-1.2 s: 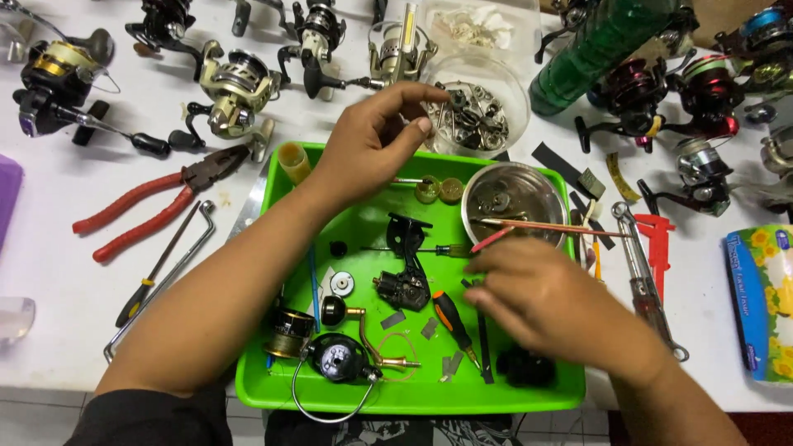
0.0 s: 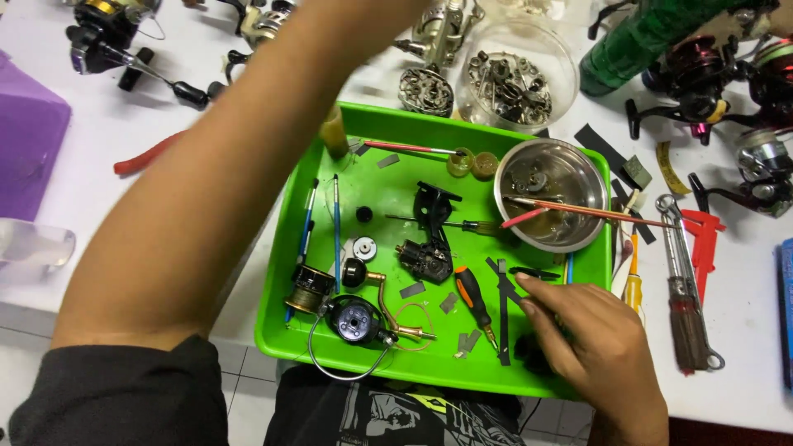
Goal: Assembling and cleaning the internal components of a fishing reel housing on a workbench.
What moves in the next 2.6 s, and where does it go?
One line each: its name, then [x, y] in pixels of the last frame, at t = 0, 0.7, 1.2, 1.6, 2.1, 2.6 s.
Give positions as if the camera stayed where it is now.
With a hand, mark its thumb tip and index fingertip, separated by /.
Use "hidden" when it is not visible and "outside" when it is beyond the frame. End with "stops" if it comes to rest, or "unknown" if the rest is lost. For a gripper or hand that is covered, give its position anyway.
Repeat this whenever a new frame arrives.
right hand: [525, 308]/[520, 282] [533, 318]/[541, 284] [530, 308]/[539, 273] [530, 315]/[539, 274] [525, 315]/[535, 271] [516, 317]/[525, 269]

